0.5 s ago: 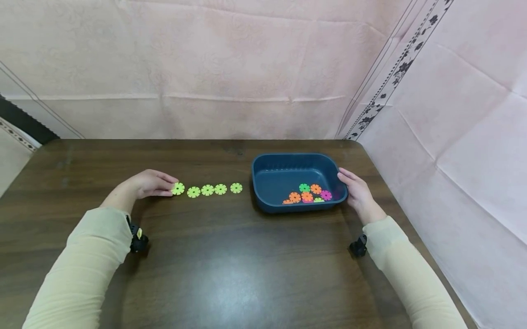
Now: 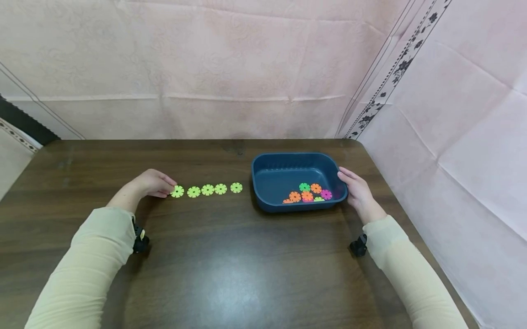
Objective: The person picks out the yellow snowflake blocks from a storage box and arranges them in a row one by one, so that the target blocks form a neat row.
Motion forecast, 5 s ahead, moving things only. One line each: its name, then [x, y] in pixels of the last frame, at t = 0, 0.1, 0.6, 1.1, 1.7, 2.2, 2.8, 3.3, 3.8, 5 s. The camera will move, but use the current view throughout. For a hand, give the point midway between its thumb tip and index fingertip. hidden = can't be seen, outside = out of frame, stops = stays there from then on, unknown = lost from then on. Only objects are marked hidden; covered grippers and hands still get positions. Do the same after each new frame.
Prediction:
yellow snowflake block: [319, 199] [319, 199] [319, 199] [319, 199] [319, 199] [318, 200] [318, 199] [314, 195] [314, 188] [271, 156]
left hand: [174, 189] [175, 189] [198, 165] [289, 160] [323, 193] [316, 198] [315, 197] [308, 194] [309, 186] [267, 152]

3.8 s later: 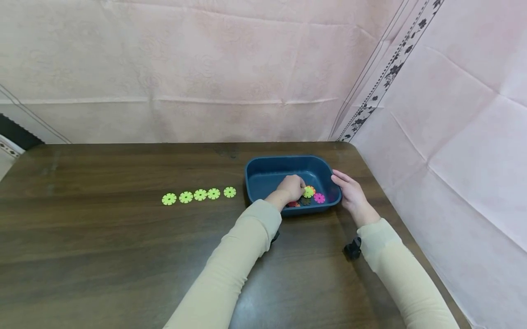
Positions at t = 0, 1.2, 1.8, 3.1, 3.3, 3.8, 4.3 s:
yellow snowflake block: [309, 191] [265, 159] [211, 165] [154, 195] [155, 197] [152, 199] [151, 199]
left hand: [304, 189] [261, 155] [207, 160] [155, 191] [154, 192] stops

